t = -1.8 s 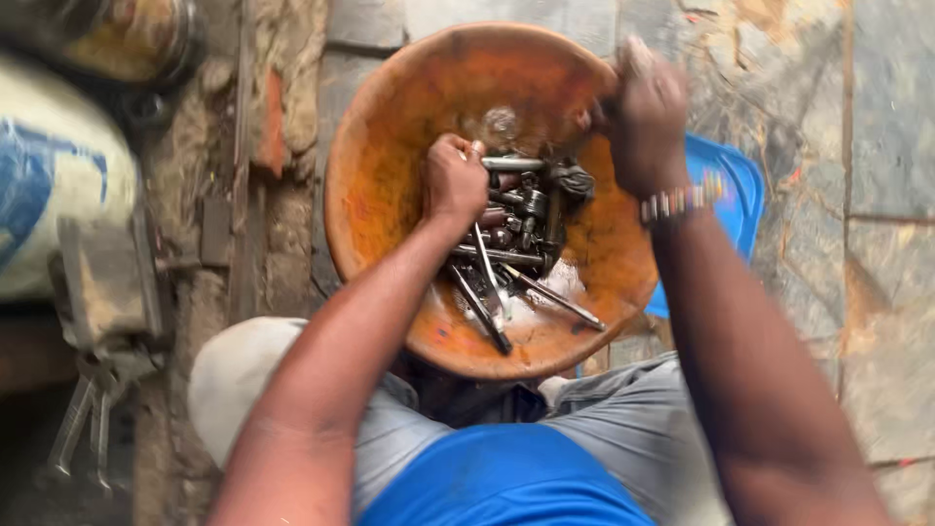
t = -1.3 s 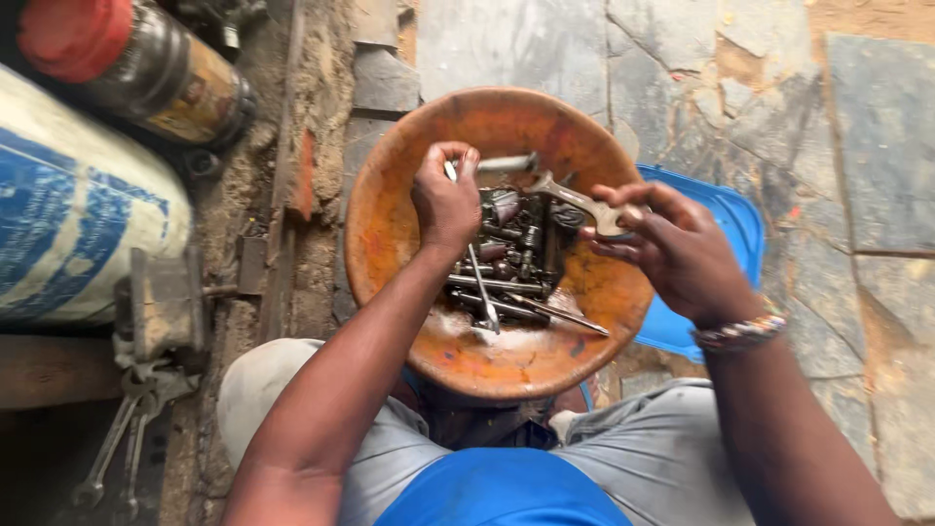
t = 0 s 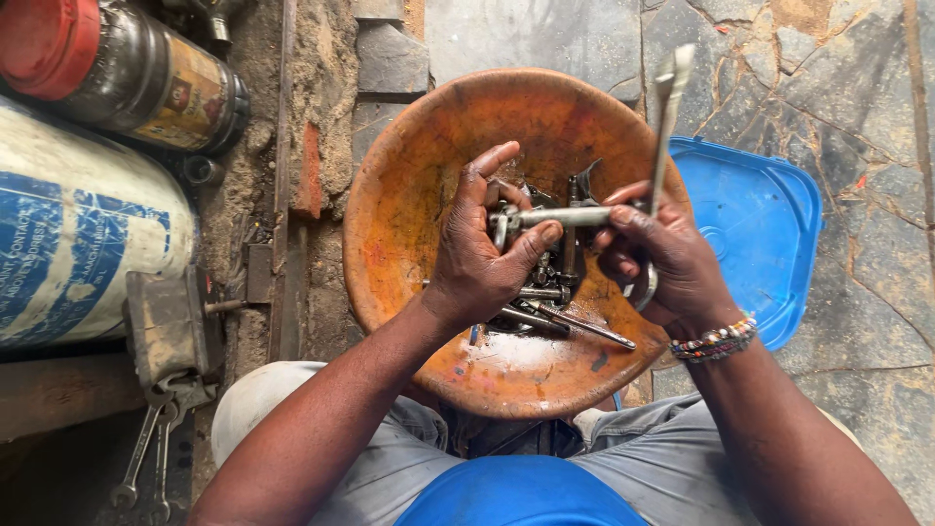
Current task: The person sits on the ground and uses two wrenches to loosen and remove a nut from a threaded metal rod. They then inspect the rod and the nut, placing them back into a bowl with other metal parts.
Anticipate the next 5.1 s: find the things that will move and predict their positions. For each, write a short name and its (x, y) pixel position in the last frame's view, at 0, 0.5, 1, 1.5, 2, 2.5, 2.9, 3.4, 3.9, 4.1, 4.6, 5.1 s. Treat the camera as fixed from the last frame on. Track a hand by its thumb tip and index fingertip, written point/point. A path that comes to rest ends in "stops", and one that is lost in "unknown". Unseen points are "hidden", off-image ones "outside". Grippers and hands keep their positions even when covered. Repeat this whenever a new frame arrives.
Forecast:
large open-ended wrench: (659, 172) (678, 162) (657, 174) (646, 182) (648, 171) (640, 169) (630, 261) (624, 290) (620, 294) (625, 294) (599, 275) (602, 242)
smaller open-ended wrench: (500, 237) (511, 236) (514, 239) (512, 239) (496, 260) (479, 282) hidden hidden hidden hidden hidden hidden
thick threaded metal rod: (567, 218) (569, 210) (568, 212) (562, 222) (563, 216) (523, 194) (504, 173) (533, 201) (522, 199) (533, 181) (522, 168) (539, 160)
small metal nut: (510, 218) (512, 207) (516, 210) (511, 223) (496, 212) (465, 194) (437, 178) (450, 191) (464, 203) (466, 189) (463, 168) hidden
left hand: (552, 231)/(513, 147) (555, 238)/(515, 150) (559, 239)/(519, 154) (561, 238)/(519, 153) (527, 204)/(525, 210) (480, 165)/(477, 194) (469, 151)/(461, 182) (501, 190)/(496, 208) (495, 175)/(485, 201) (501, 164)/(485, 186) (486, 134)/(477, 170) (513, 169)/(495, 200)
right hand: (622, 213)/(616, 202) (631, 212)/(628, 194) (631, 208)/(621, 203) (622, 215)/(616, 209) (612, 212)/(607, 205) (633, 196)/(620, 182) (611, 218)/(614, 160) (590, 237)/(579, 225) (579, 233)/(563, 219) (586, 216)/(565, 202) (554, 225)/(565, 214) (572, 180)/(566, 171)

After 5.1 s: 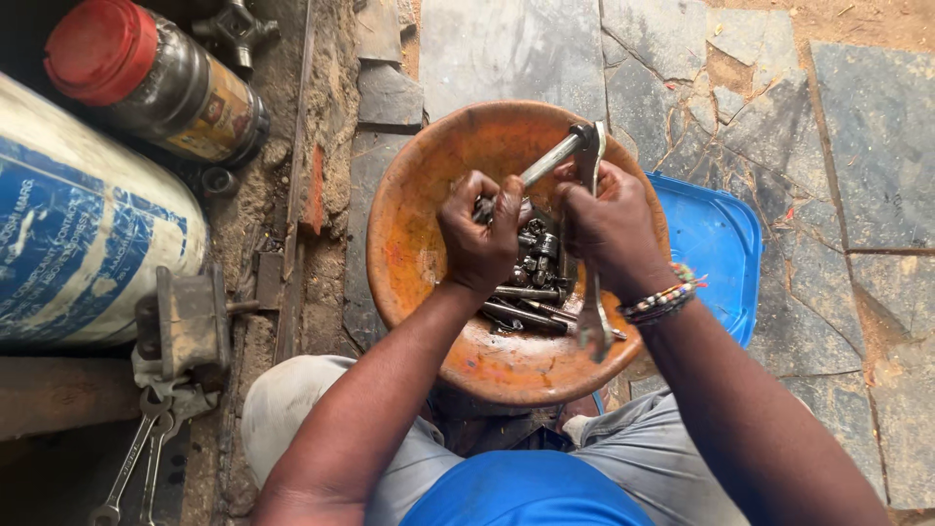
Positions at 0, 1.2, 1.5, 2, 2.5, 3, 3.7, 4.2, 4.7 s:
large open-ended wrench: (590, 245) (629, 264) (644, 247) (646, 241) (643, 235) (645, 229) (607, 207) (597, 186) (682, 170)
smaller open-ended wrench: hidden hidden hidden hidden hidden hidden hidden (483, 185) (510, 268)
thick threaded metal rod: (538, 169) (541, 176) (541, 165) (538, 162) (533, 163) (540, 161) (536, 147) (525, 153) (542, 224)
left hand: (515, 176)/(498, 205) (525, 150)/(503, 189) (541, 157)/(506, 174) (540, 159)/(505, 169) (540, 164)/(507, 169) (517, 161)/(514, 178) (485, 141)/(500, 170) (491, 132)/(482, 189) (498, 190)/(490, 232)
right hand: (563, 190)/(558, 182) (622, 282)/(596, 272) (640, 274)/(612, 258) (629, 265)/(611, 261) (628, 276)/(615, 260) (624, 278)/(621, 259) (591, 264)/(599, 251) (586, 202)/(605, 188) (654, 145)/(696, 128)

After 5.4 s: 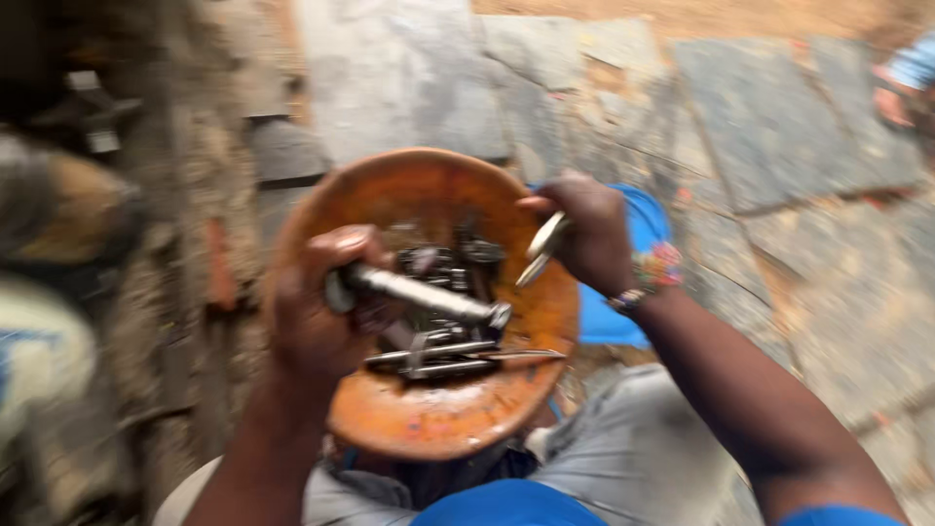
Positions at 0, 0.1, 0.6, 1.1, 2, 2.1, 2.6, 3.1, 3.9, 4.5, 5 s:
large open-ended wrench: (552, 234) (541, 197) (520, 312) (496, 239) (523, 312) (532, 320) (496, 245) (499, 311) (493, 280) (473, 225) (441, 297)
smaller open-ended wrench: (373, 319) (313, 325) (360, 310) (395, 299) (328, 284) (318, 282) (403, 327) (325, 301) (319, 339) (285, 314) (355, 324)
thick threaded metal rod: (424, 295) (401, 276) (409, 252) (427, 240) (415, 253) (428, 261) (437, 241) (431, 258) (442, 265) (360, 239) (407, 254)
left hand: (358, 257)/(366, 229) (319, 245)/(335, 257) (358, 247)/(364, 280) (346, 227)/(373, 257) (372, 252)/(382, 283) (391, 272)/(390, 292) (365, 231)/(393, 272) (330, 250)/(393, 262) (319, 225)/(380, 266) (302, 211)/(294, 233) (357, 218)/(349, 245)
right hand: (538, 218)/(537, 199) (524, 213)/(530, 200) (490, 283)/(467, 235) (493, 255)/(500, 195) (493, 278)/(473, 260) (498, 281)/(479, 270) (488, 242)/(499, 187) (479, 248)/(473, 236) (483, 268)/(500, 231) (466, 237)/(474, 189) (455, 243)/(437, 261)

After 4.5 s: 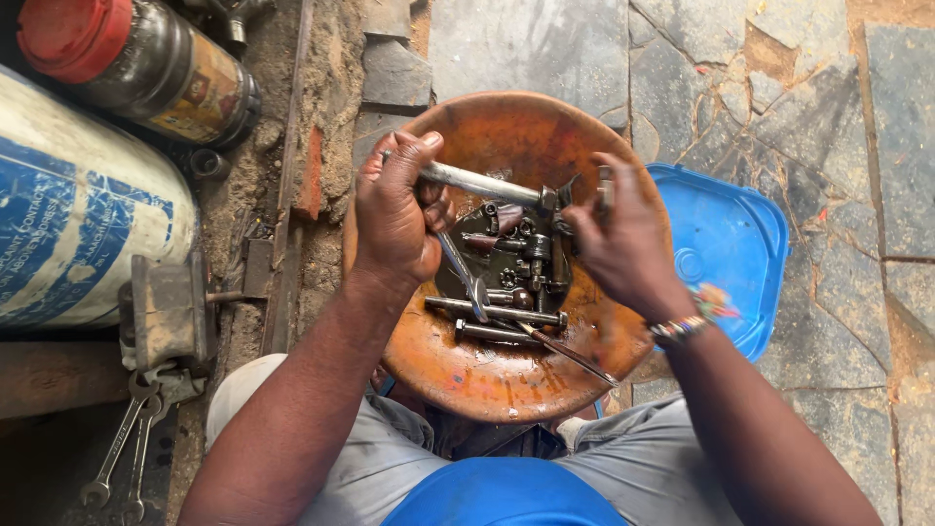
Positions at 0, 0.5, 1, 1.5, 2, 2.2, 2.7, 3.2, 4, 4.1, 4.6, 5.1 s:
large open-ended wrench: (605, 197) (549, 266) stops
smaller open-ended wrench: (446, 241) (490, 269) (480, 269) stops
thick threaded metal rod: (479, 184) (514, 212) (540, 207) (532, 223) (538, 227) (533, 231) (533, 231) (543, 228) (535, 225) (539, 227) (531, 226) (547, 234)
small metal nut: hidden hidden (501, 174) (492, 192) (505, 192) hidden hidden hidden (496, 195) (498, 194) (510, 187) (522, 187)
left hand: (431, 143)/(418, 163) (477, 163)/(462, 188) (476, 179)/(468, 174) (500, 184)/(502, 175) (500, 181)/(514, 187) (497, 172)/(509, 185) (495, 172)/(513, 177) (520, 186)/(529, 186) (508, 182)/(523, 186) (509, 182)/(533, 176) (499, 191)/(531, 193) (502, 184)/(532, 173)
right hand: (578, 209)/(601, 160) (565, 212)/(539, 226) (568, 227)/(551, 243) (558, 238)/(559, 239) (537, 258)/(544, 254) (535, 254)/(533, 252) (537, 250)/(541, 248) (542, 244)/(556, 260) (532, 243)/(558, 248) (541, 238)/(550, 254) (541, 246)/(546, 281) (565, 240)/(545, 267)

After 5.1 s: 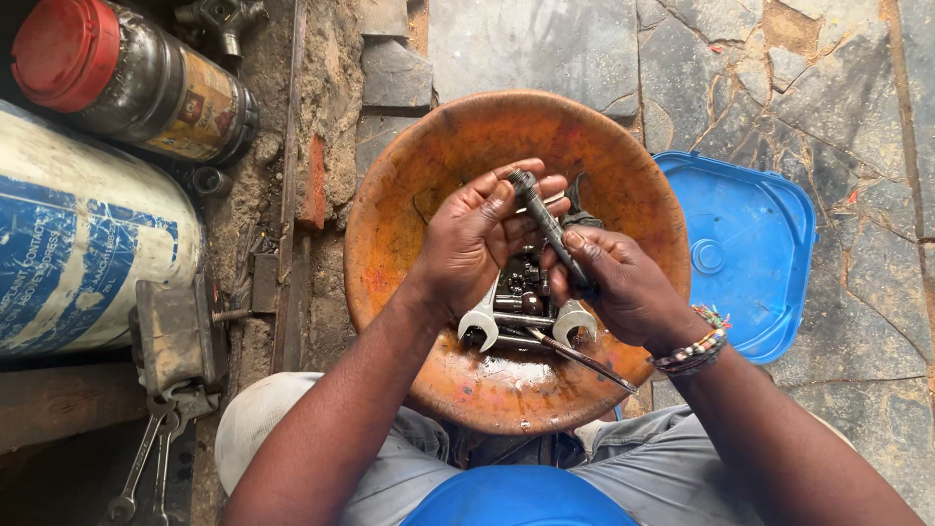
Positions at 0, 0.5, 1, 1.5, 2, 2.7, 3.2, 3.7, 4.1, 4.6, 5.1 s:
thick threaded metal rod: (549, 229) (551, 227) (542, 221) (534, 229) (547, 226) (552, 236) (564, 229) (569, 236) (566, 241) (555, 238) (557, 238)
small metal nut: (522, 183) (520, 193) (516, 189) (499, 195) hidden hidden (517, 210) (521, 226) hidden hidden hidden
left hand: (499, 181)/(531, 167) (514, 188)/(526, 177) (498, 184)/(530, 176) (504, 180)/(520, 182) (507, 180)/(526, 179) (519, 202)/(543, 187) (514, 184)/(518, 205) (520, 196)/(504, 244) (534, 222)/(532, 233) (529, 212)/(524, 218) (536, 205)/(518, 228)
right hand: (569, 234)/(550, 263) (563, 240)/(551, 260) (549, 243)/(543, 253) (539, 239)/(544, 242) (549, 241)/(561, 235) (569, 245)/(558, 270) (572, 251)/(582, 227) (573, 255)/(582, 230) (569, 257)/(570, 252) (564, 251)/(570, 251) (566, 244)/(577, 243)

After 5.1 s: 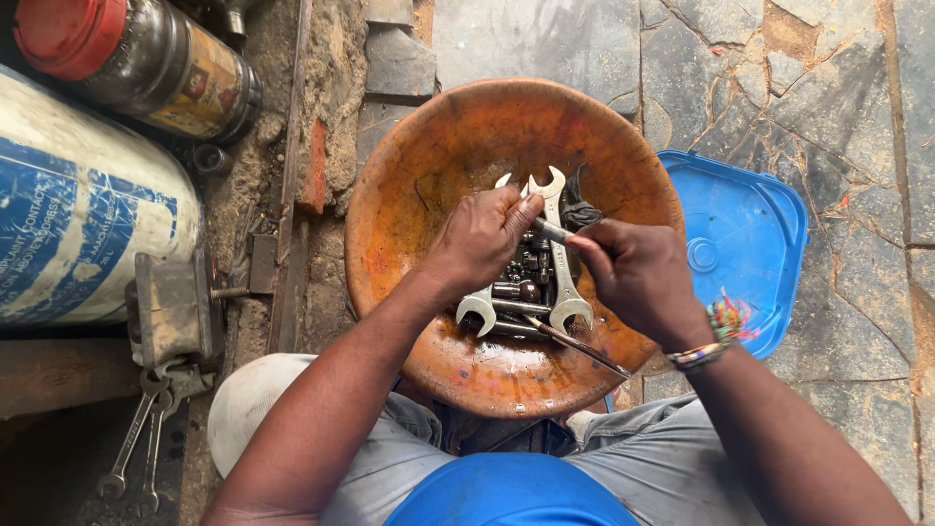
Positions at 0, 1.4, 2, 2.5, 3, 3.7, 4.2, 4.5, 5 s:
thick threaded metal rod: (561, 235) (571, 224) (557, 236) (544, 249) (547, 247) (550, 265) (552, 247) (572, 233) (585, 245)
small metal nut: hidden (526, 202) (519, 215) hidden hidden (520, 206) (514, 192) (511, 182) (517, 191)
left hand: (542, 202)/(522, 225) (525, 201)/(532, 189) (529, 208)/(532, 205) (532, 201)/(508, 233) (528, 198)/(503, 222) (524, 202)/(526, 205) (512, 191)/(516, 195) (499, 174)/(517, 171) (507, 186)/(520, 175)
right hand: (570, 242)/(581, 242) (577, 240)/(584, 223) (569, 245)/(570, 245) (552, 266)/(547, 268) (553, 271)/(556, 266) (544, 269)/(538, 275) (549, 273)/(563, 256) (569, 253)/(581, 246) (573, 246)/(581, 241)

